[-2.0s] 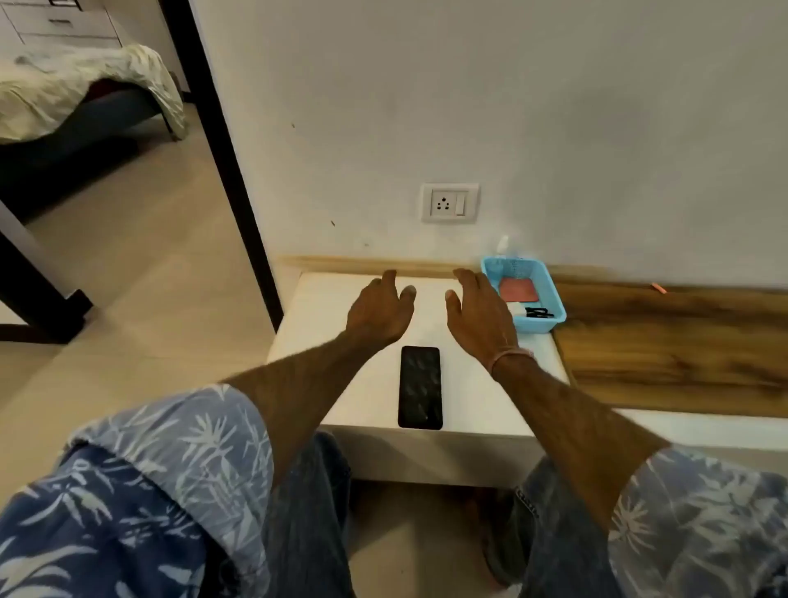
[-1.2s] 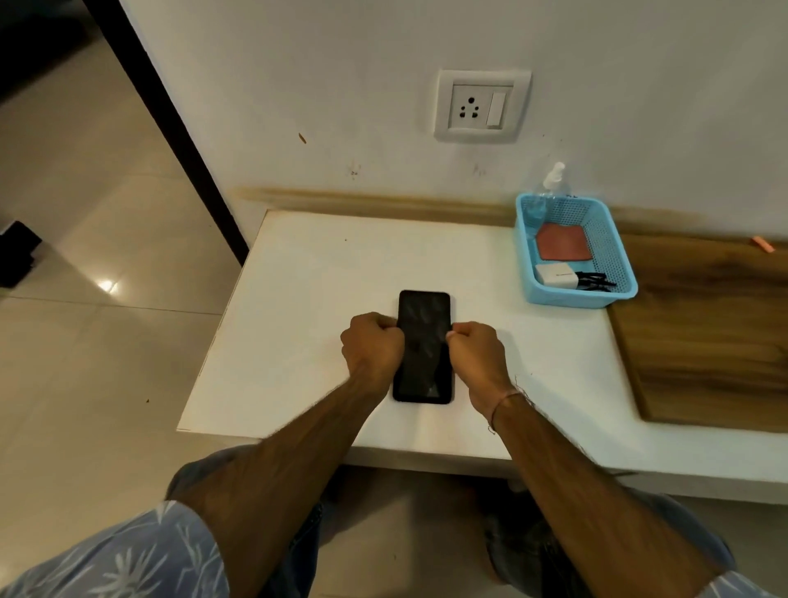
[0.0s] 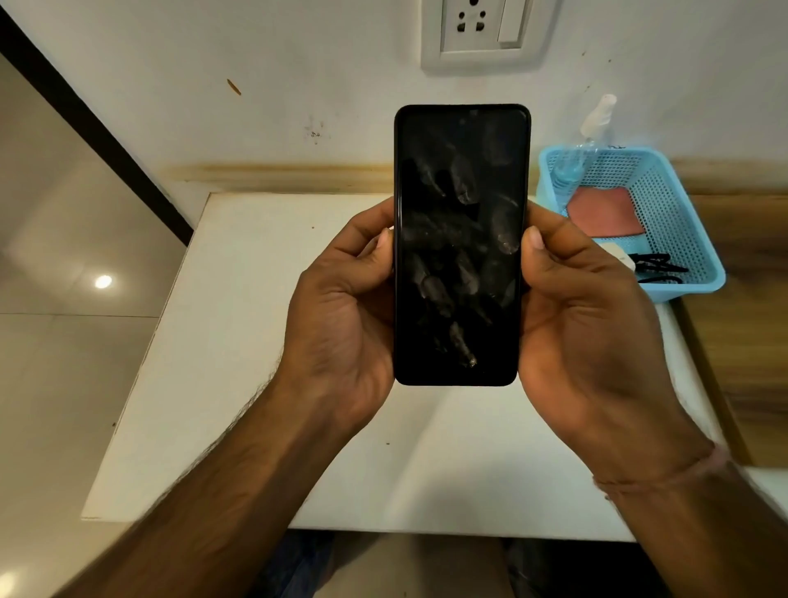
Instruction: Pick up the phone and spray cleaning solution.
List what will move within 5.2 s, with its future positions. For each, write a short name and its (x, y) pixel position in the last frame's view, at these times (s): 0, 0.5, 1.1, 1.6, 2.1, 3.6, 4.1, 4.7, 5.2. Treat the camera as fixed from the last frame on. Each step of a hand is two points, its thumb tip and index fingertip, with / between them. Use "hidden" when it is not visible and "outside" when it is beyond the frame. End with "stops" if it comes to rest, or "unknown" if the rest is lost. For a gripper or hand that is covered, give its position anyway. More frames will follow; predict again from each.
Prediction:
black smartphone: (459, 244) (442, 257) (432, 269) (416, 258) (414, 256) (406, 260) stops
clear spray bottle: (580, 153) (580, 153) (580, 153) (580, 153) (589, 141) (515, 197) (512, 214) (516, 215) (476, 260)
left hand: (402, 258)/(421, 214) (385, 256)/(410, 229) (382, 248)/(420, 245) (371, 242)/(401, 239) (370, 239)/(399, 235) (374, 242)/(405, 245) (363, 244)/(398, 242) stops
right hand: (517, 236)/(491, 199) (490, 245)/(468, 218) (473, 253)/(457, 233) (566, 130)/(633, 108) (561, 155)/(588, 146) (556, 175)/(423, 170) (477, 218)/(521, 174) (475, 256)/(548, 98) (444, 289)/(466, 166)

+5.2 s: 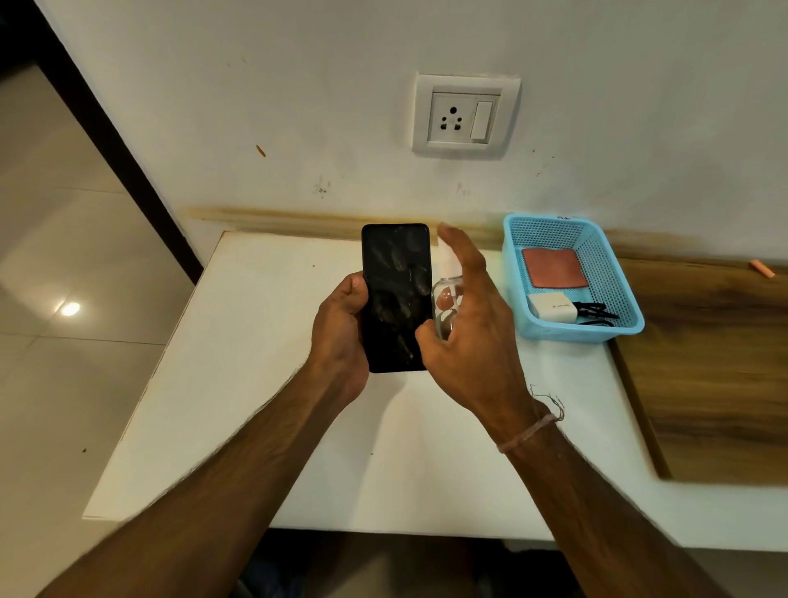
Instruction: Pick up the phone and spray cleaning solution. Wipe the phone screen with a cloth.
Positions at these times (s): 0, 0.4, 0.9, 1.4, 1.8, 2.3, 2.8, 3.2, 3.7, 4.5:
clear spray bottle: (449, 296) (413, 310) (431, 300) (437, 350) (432, 379) (452, 342) (465, 241) (459, 253) stops
left hand: (362, 282)/(390, 284) (361, 280)/(391, 282) (361, 281)/(391, 284) (354, 279)/(382, 279) (352, 276)/(377, 273) (357, 275)/(381, 274) stops
right hand: (425, 319)/(444, 228) (394, 315)/(415, 238) (413, 294)/(441, 231) (414, 346)/(442, 282) (414, 372)/(441, 311) (442, 325)/(486, 263) (450, 232)/(473, 215) (438, 249)/(464, 226) (543, 211)/(549, 216) (537, 247)/(546, 265)

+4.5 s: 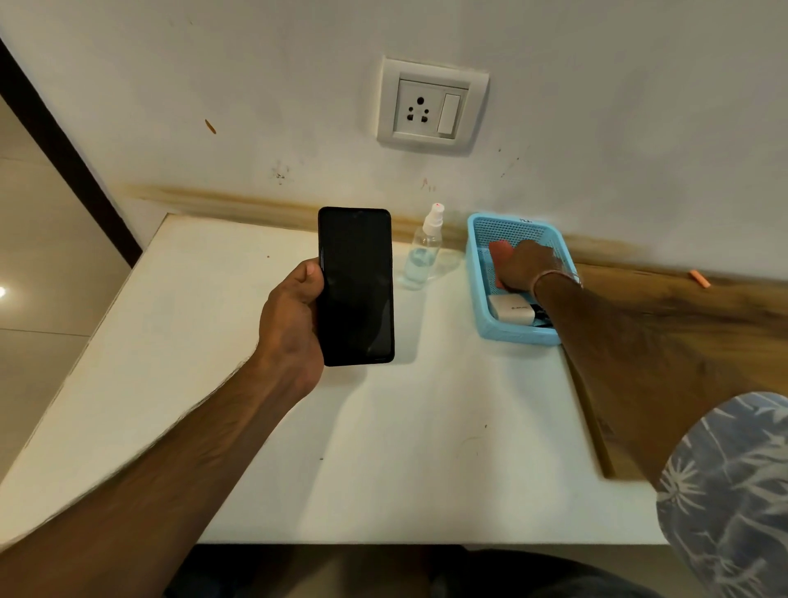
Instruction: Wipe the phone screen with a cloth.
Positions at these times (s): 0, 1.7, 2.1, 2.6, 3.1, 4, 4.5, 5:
black smartphone: (356, 286) (347, 275) (355, 286) (365, 290) (369, 286) (367, 289) (368, 290) (372, 363)
orange cleaning cloth: (505, 260) (369, 315) (408, 312) (411, 287) (416, 288) (410, 303) (360, 322) (330, 330)
left hand: (321, 271)/(344, 269) (326, 279)/(343, 280) (319, 274)/(345, 272) (325, 276)/(353, 274) (327, 273)/(368, 271) (331, 269)/(377, 268) (333, 272)/(383, 275) (337, 267)/(384, 273)
right hand: (498, 248)/(507, 266) (395, 320)/(423, 295) (420, 306)/(431, 281) (430, 289)/(441, 285) (442, 271)/(451, 270) (431, 285)/(462, 259) (403, 287)/(445, 259) (397, 283)/(434, 272)

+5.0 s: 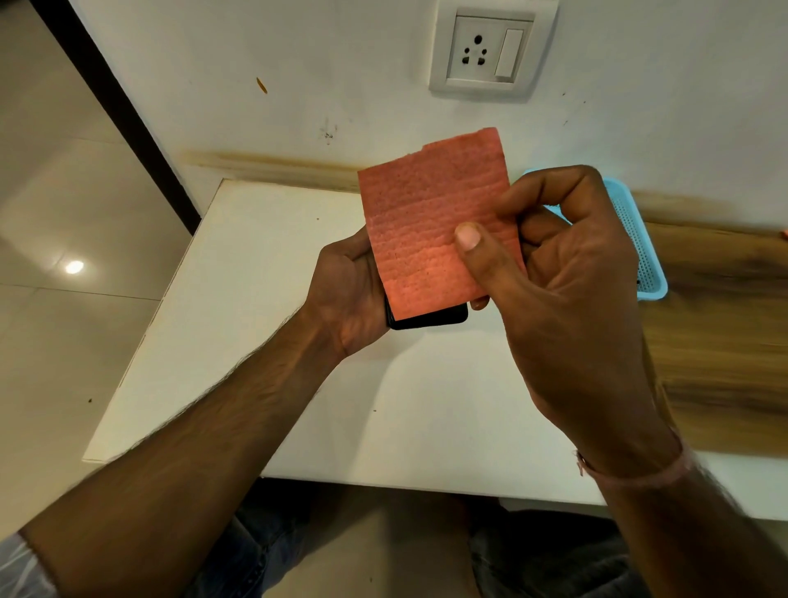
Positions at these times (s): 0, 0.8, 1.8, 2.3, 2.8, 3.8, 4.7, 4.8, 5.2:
black smartphone: (426, 318) (415, 249) (420, 251) (413, 258) (405, 253) (405, 255) (415, 268) (412, 267) (409, 258)
orange cleaning cloth: (440, 223) (434, 259) (431, 246) (415, 198) (409, 192) (394, 338) (435, 213) (433, 214) (414, 303)
left hand: (391, 221)/(440, 226) (375, 227)/(421, 229) (382, 222)/(444, 234) (385, 225)/(443, 227) (365, 224)/(421, 222) (358, 229)/(424, 237) (377, 236)/(432, 243) (376, 238)/(431, 243) (363, 232)/(426, 245)
right hand: (465, 223)/(508, 208) (445, 287)/(454, 257) (424, 290)/(414, 234) (400, 221)/(396, 163) (396, 216)/(393, 164) (386, 375)/(380, 314) (431, 206)/(427, 214) (438, 217)/(426, 216) (428, 325)/(400, 264)

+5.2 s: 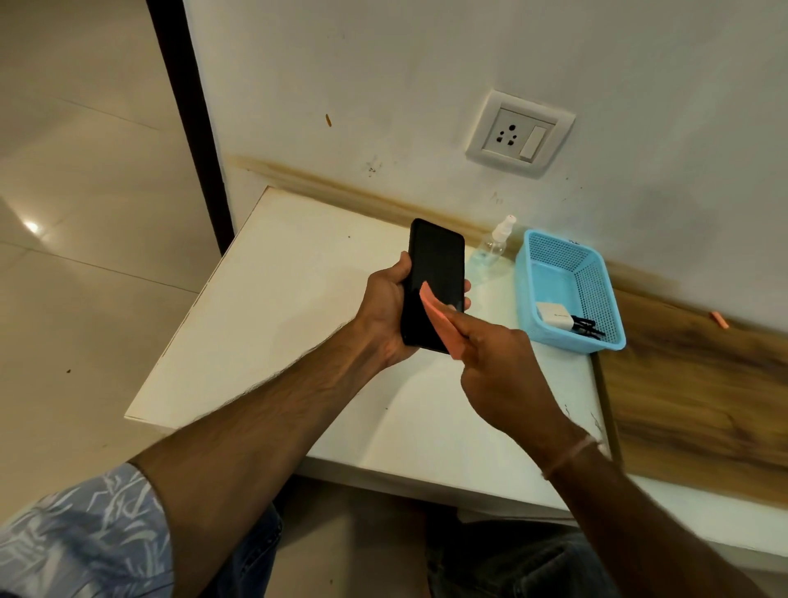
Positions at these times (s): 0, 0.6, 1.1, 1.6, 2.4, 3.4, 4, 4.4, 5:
black smartphone: (435, 285) (428, 279) (433, 285) (437, 273) (437, 268) (441, 281) (424, 268) (417, 290) (422, 286)
orange cleaning cloth: (443, 322) (421, 335) (441, 237) (458, 258) (422, 311) (435, 270) (422, 290) (437, 225) (429, 253)
left hand: (402, 258)/(449, 277) (396, 254)/(447, 271) (409, 252)/(452, 259) (408, 246)/(455, 257) (403, 245)/(459, 264) (406, 248)/(457, 267) (391, 235)/(441, 255) (410, 246)/(448, 260) (405, 248)/(443, 265)
right hand: (452, 341)/(438, 290) (442, 385)/(417, 329) (443, 267)/(432, 208) (468, 294)/(450, 230) (410, 359)/(413, 306) (418, 319)/(422, 270) (409, 327)/(412, 282) (415, 258)/(424, 215) (414, 293)/(416, 251)

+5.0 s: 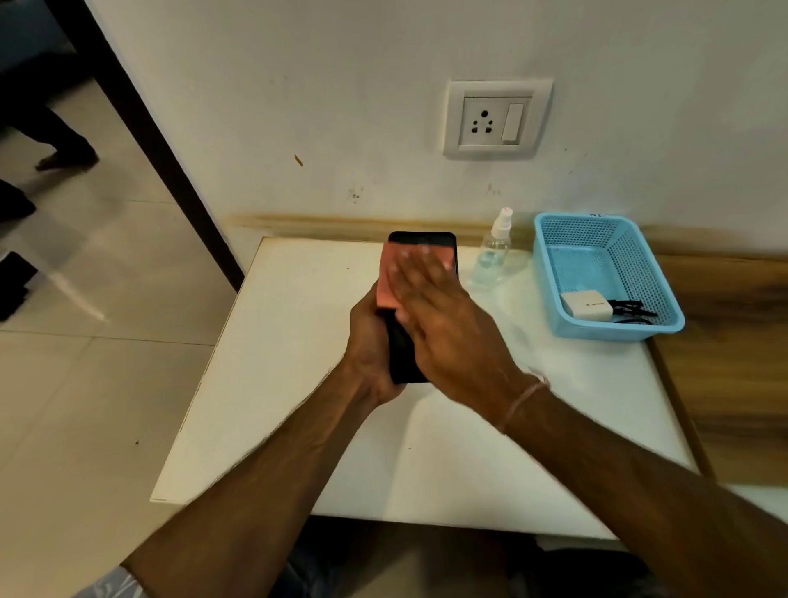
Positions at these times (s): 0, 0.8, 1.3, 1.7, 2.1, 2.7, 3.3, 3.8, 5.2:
black smartphone: (420, 308) (430, 306) (433, 308) (435, 317) (438, 302) (429, 293) (438, 305) (430, 308) (438, 307)
orange cleaning cloth: (414, 275) (444, 319) (431, 375) (437, 251) (439, 313) (430, 356) (436, 379) (428, 328) (457, 243)
left hand: (391, 273)/(440, 281) (399, 275)/(451, 286) (399, 274)/(459, 293) (413, 279)/(457, 285) (406, 270)/(461, 283) (398, 263)/(456, 280) (406, 272)/(464, 292) (401, 273)/(457, 288) (410, 276)/(451, 280)
right hand: (407, 322)/(401, 275) (443, 334)/(433, 290) (436, 420)/(415, 364) (424, 278)/(419, 236) (437, 344)/(425, 300) (434, 393)/(418, 342) (434, 417)/(421, 365) (423, 378)/(416, 327) (455, 280)/(439, 233)

